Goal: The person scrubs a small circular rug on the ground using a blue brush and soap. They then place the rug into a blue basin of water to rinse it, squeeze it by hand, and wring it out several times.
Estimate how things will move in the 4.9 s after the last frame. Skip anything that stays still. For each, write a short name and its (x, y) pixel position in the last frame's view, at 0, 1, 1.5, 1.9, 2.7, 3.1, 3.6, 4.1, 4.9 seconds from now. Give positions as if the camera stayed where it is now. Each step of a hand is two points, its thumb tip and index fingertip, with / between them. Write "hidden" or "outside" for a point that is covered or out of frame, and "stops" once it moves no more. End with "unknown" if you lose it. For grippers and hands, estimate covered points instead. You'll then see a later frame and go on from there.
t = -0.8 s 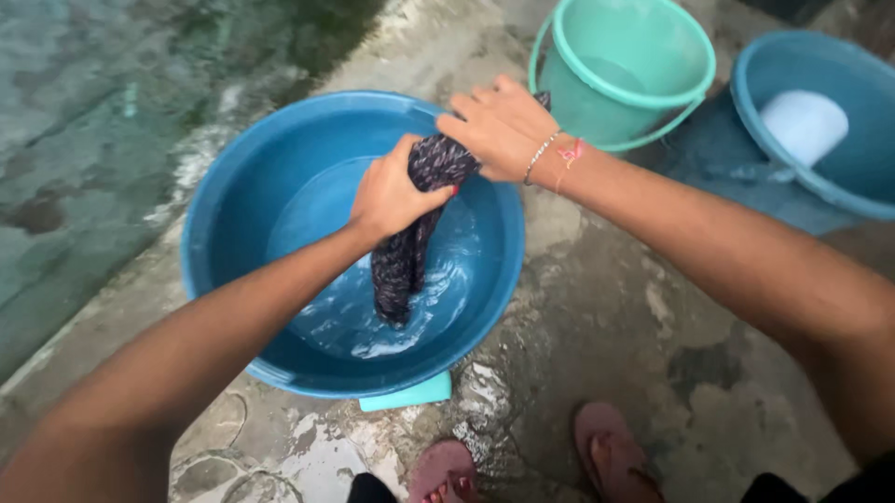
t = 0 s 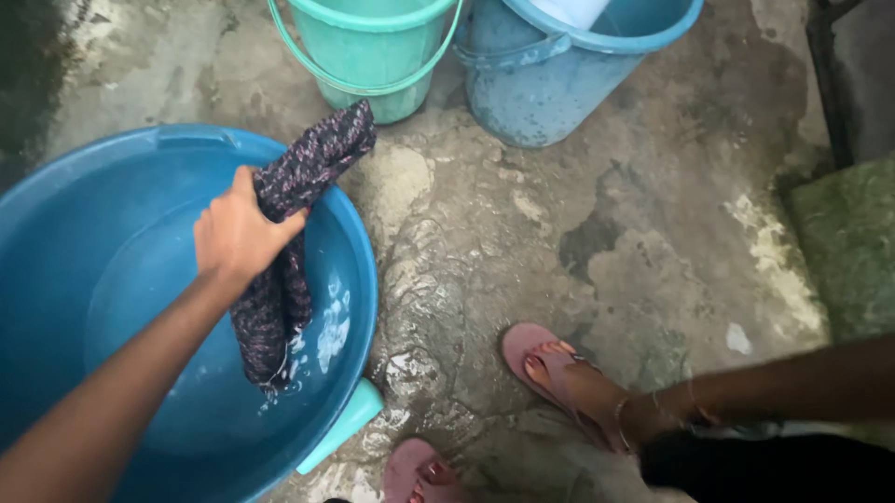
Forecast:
dark speckled small rug: (277, 231) (195, 292) (159, 314) (202, 295) (240, 287) (139, 233) (62, 182) (85, 237) (119, 283)
left hand: (308, 216)/(257, 187) (201, 273)/(191, 247) (114, 250)/(160, 229) (152, 267)/(230, 240) (256, 244)/(227, 217) (144, 216)/(119, 198) outside outside outside
right hand: (621, 408)/(621, 371) (331, 258)/(276, 269) (66, 180)/outside (112, 180)/(86, 182) (243, 171)/(226, 169) (118, 144)/outside (219, 218)/(196, 202) (205, 239)/(176, 206) (268, 245)/(282, 242)

